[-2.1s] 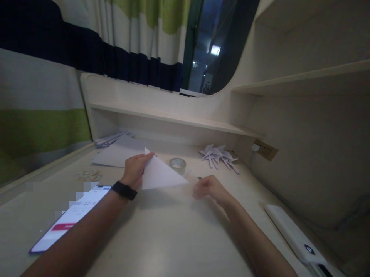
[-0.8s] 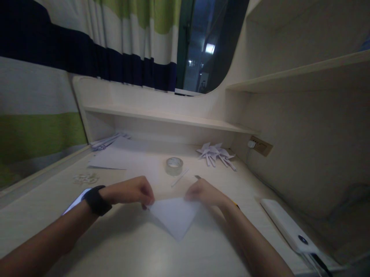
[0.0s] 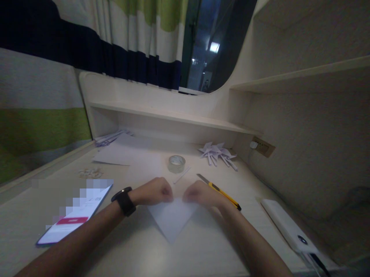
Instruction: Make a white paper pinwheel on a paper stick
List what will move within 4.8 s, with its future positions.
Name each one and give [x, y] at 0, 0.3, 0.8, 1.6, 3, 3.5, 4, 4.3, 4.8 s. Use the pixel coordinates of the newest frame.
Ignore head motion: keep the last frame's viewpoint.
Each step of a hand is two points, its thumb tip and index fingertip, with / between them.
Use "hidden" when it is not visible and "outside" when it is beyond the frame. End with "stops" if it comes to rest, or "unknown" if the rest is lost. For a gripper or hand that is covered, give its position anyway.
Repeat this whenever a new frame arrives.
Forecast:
creased white paper square: [172, 216] [168, 215] [169, 215] [183, 211] [172, 205] [172, 208] [173, 210] [173, 209] [184, 207]
yellow utility knife: [221, 192] [221, 192] [221, 192] [221, 192] [216, 190] [225, 211] [207, 216] [206, 212] [204, 211]
left hand: [171, 199]/[170, 203] [169, 198]/[166, 201] [172, 199]/[168, 204] [174, 249]/[190, 197] [169, 195]/[169, 200] unknown
right hand: [188, 200]/[186, 205] [194, 198]/[193, 202] [186, 207]/[184, 200] [194, 197]/[199, 204] [217, 192]/[217, 191] [228, 216]/[223, 213] [214, 222]/[203, 205] [213, 219]/[200, 204] [212, 217]/[200, 209]

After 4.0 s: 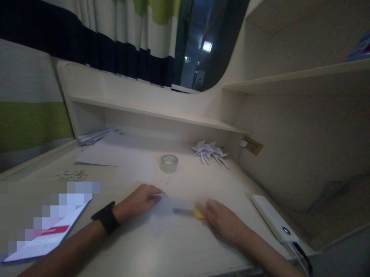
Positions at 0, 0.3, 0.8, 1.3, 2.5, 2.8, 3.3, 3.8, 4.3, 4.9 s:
creased white paper square: [165, 211] [166, 210] [177, 207] [185, 209] [172, 211] [171, 211] [170, 212] [169, 212] [168, 212] [167, 215]
yellow utility knife: [201, 215] [199, 211] [197, 211] [202, 210] [196, 213] [196, 213] [195, 212] [194, 212] [195, 212] [210, 207]
left hand: [161, 198]/[166, 199] [156, 205]/[167, 203] [175, 204]/[179, 204] [182, 222]/[186, 203] [171, 224]/[179, 204] [170, 223]/[174, 198] [168, 226]/[172, 201] unknown
right hand: [207, 220]/[196, 204] [206, 217]/[193, 203] [205, 216]/[193, 209] [210, 215]/[201, 209] [203, 218]/[199, 216] [203, 219]/[199, 217] [202, 219]/[195, 213] [201, 218]/[196, 216] [201, 218]/[195, 215] [215, 211]/[211, 208]

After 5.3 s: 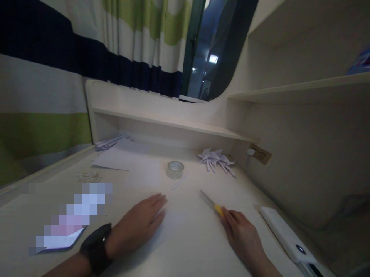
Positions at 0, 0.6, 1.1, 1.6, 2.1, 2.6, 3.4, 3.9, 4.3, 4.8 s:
creased white paper square: [169, 217] [164, 239] [168, 238] [167, 231] [170, 223] [169, 213] [173, 211] stops
yellow utility knife: [220, 210] [217, 210] [219, 224] [209, 229] [212, 221] [206, 227] [197, 216] stops
left hand: [162, 217]/[168, 203] [163, 229]/[168, 225] [178, 215]/[188, 208] [176, 202]/[175, 206] [173, 194]/[172, 197] [170, 189]/[170, 191] [168, 214]/[174, 197] [168, 213]/[175, 200] stops
right hand: [225, 219]/[221, 208] [221, 209]/[215, 203] [222, 237]/[214, 219] [213, 239]/[204, 225] [217, 232]/[207, 215] [209, 233]/[199, 221] [203, 221]/[194, 214] [203, 223]/[195, 217] [203, 223]/[195, 220] [203, 222]/[196, 220]

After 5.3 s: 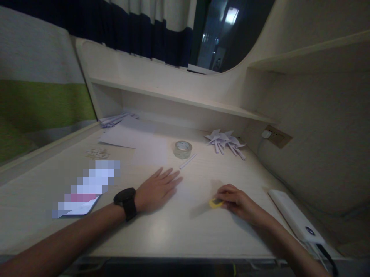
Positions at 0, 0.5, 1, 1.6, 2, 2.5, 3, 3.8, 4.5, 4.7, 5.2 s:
creased white paper square: [181, 192] [174, 185] [176, 181] [174, 169] [179, 176] [176, 178] [178, 179] [178, 165] [181, 177] [181, 176] [178, 186]
yellow utility knife: [217, 203] [229, 188] [209, 179] [213, 180] [230, 183] stops
left hand: [176, 191]/[184, 180] [167, 190]/[167, 171] [164, 182]/[169, 161] [168, 164]/[163, 169] [177, 171]/[175, 173] [177, 172]/[175, 175] [179, 172]/[176, 175] [171, 162]/[172, 158] [170, 170]/[169, 173] [170, 169]/[169, 172] [164, 177]/[171, 173]
right hand: [221, 204]/[213, 199] [232, 192]/[225, 185] [212, 184]/[205, 176] [217, 184]/[211, 178] [194, 165]/[190, 161] [188, 168]/[183, 161] [186, 168]/[186, 167] [195, 166]/[194, 157] [200, 177]/[199, 174] [201, 176]/[200, 172] [202, 183]/[198, 180]

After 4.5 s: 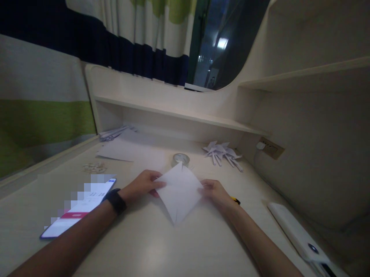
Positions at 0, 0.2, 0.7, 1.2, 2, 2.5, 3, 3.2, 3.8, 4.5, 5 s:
creased white paper square: [179, 192] [178, 190] [176, 201] [175, 206] [170, 213] [171, 213] [171, 213] [171, 213] [173, 214] [182, 210] [181, 210]
yellow utility knife: [234, 199] [234, 199] [234, 199] [234, 199] [220, 191] [213, 222] [211, 222] [208, 214] [203, 211] [203, 216] [203, 214]
left hand: [167, 184]/[166, 187] [168, 184]/[166, 186] [161, 192]/[169, 188] [164, 202]/[180, 187] [170, 199]/[169, 204] unknown
right hand: [197, 191]/[197, 188] [198, 190]/[197, 186] [199, 198]/[196, 194] [193, 202]/[190, 199] [223, 198]/[222, 193] [218, 232]/[210, 221] [219, 229]/[207, 213] [213, 220]/[202, 204] [210, 218]/[199, 205] [206, 222]/[202, 214] [207, 220]/[207, 219]

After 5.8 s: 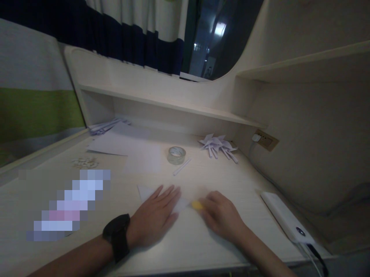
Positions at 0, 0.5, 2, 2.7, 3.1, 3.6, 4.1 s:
creased white paper square: [178, 203] [178, 203] [162, 211] [164, 206] [166, 214] [174, 209] [182, 214]
yellow utility knife: [198, 205] [197, 205] [223, 201] [219, 207] [193, 221] [198, 208] [200, 210]
left hand: [177, 215]/[184, 195] [177, 215]/[180, 192] [158, 227]/[171, 200] [157, 194]/[162, 174] [165, 197]/[162, 180] [168, 201]/[176, 198] [187, 195]/[187, 186]
right hand: [202, 210]/[203, 210] [203, 210]/[202, 211] [225, 207]/[225, 199] [221, 204]/[214, 194] [195, 229]/[190, 230] [203, 214]/[200, 217] [205, 214]/[200, 213]

